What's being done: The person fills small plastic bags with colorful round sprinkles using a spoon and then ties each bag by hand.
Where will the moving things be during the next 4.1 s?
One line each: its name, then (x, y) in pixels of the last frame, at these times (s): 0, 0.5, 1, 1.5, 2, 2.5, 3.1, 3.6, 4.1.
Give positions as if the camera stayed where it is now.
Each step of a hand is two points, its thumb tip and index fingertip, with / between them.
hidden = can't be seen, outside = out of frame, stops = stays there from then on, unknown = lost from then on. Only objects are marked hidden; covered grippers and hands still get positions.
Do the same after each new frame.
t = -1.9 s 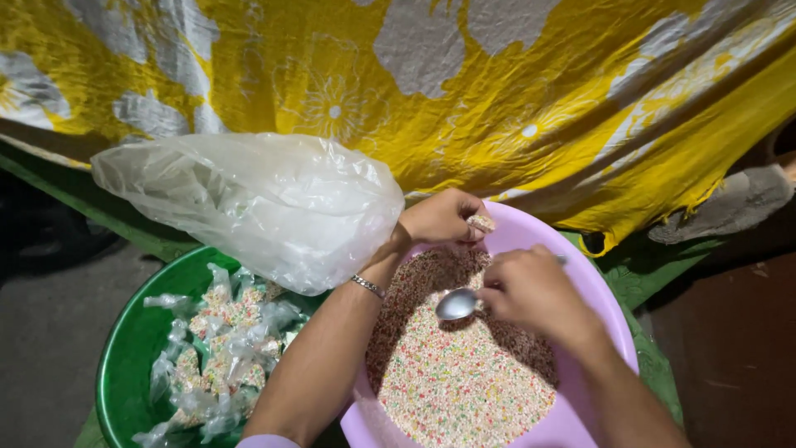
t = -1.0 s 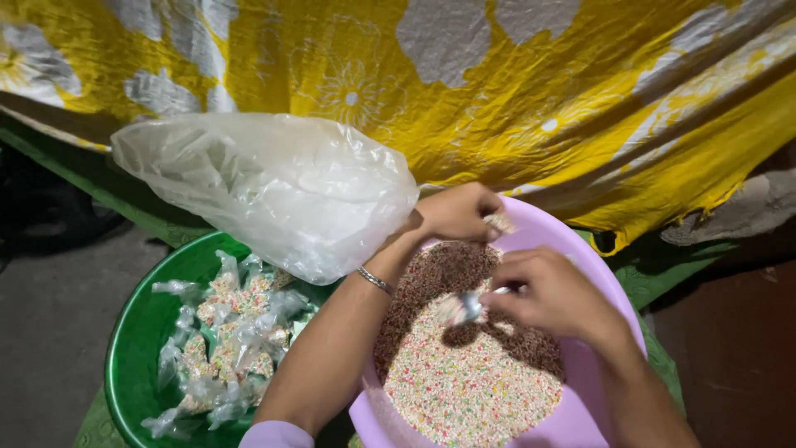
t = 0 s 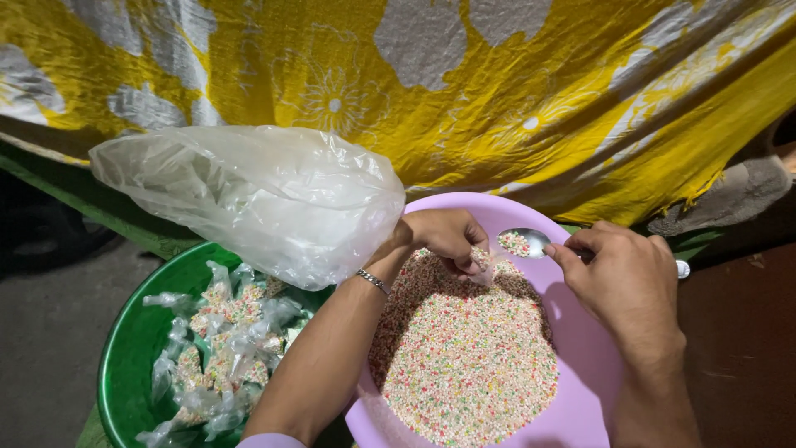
metal spoon: (550, 248) (552, 228) (446, 341) (534, 252) (539, 231) (521, 250) (509, 274) (469, 332) (469, 332)
small plastic bag of sprinkles: (480, 268) (487, 252) (488, 229) (488, 240) (491, 255) (498, 235) (484, 228) (485, 232) (532, 199)
left hand: (470, 270)/(481, 271) (486, 263)/(484, 261) (486, 246)/(488, 240) (480, 248)/(487, 248) (491, 268)/(494, 267) (487, 252)/(495, 247) (498, 209)/(502, 198) (524, 207)/(521, 188) (510, 224)/(511, 215)
right hand: (547, 251)/(568, 248) (553, 228)/(572, 234) (446, 347)/(447, 341) (538, 255)/(544, 252) (538, 230)/(552, 227) (506, 245)/(506, 227) (507, 287)/(504, 263) (486, 236)/(478, 228) (559, 190)/(558, 181)

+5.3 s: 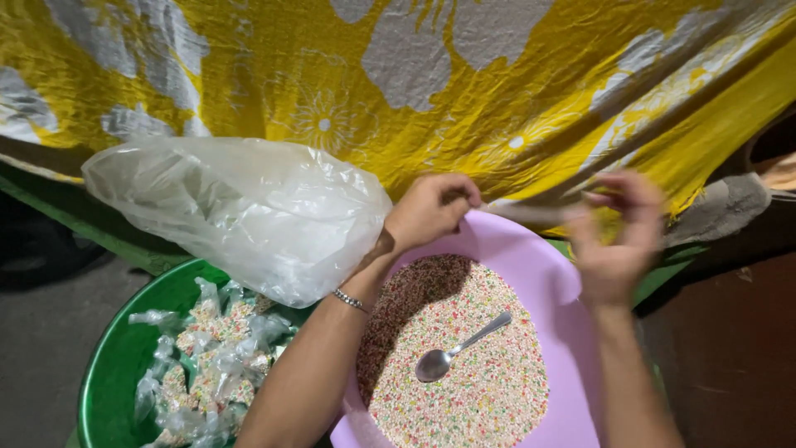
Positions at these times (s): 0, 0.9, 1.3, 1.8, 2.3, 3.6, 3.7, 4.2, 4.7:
small plastic bag of sprinkles: (510, 213) (478, 263) (483, 275) (497, 234) (500, 251) (502, 214) (500, 214) (498, 208) (498, 226)
left hand: (463, 203)/(479, 206) (482, 248)/(482, 238) (498, 256)/(507, 224) (510, 215)/(522, 197) (513, 233)/(515, 229) (501, 219)/(495, 223) (506, 219)/(499, 220) (506, 227)/(501, 213) (492, 230)/(498, 225)
right hand: (578, 204)/(612, 180) (493, 259)/(485, 264) (503, 249)/(496, 241) (530, 217)/(504, 224) (501, 245)/(499, 251) (507, 222)/(504, 227) (504, 227)/(498, 230) (484, 236)/(481, 240) (496, 233)/(497, 206)

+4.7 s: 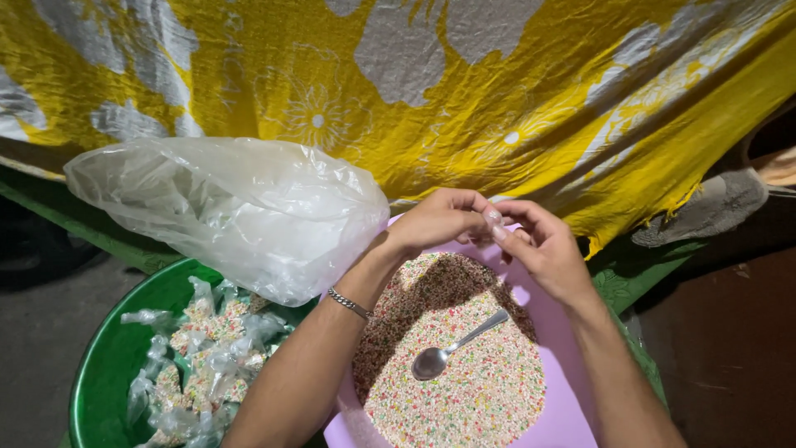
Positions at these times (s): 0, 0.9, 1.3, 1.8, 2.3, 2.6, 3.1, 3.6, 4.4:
small plastic bag of sprinkles: (495, 221) (508, 242) (503, 249) (497, 244) (494, 237) (491, 238) (504, 208) hidden hidden
left hand: (489, 226)/(496, 221) (487, 221)/(519, 209) (493, 234)/(509, 219) (497, 221)/(503, 210) (486, 210)/(502, 202) (480, 204)/(500, 208) (486, 227)/(497, 216) (526, 292)/(527, 267) (522, 321)/(522, 322)
right hand: (493, 229)/(494, 201) (512, 224)/(507, 222) (500, 229)/(489, 221) (500, 227)/(491, 221) (495, 227)/(487, 216) (488, 231)/(482, 215) (513, 212)/(515, 207) (267, 424)/(270, 389) outside

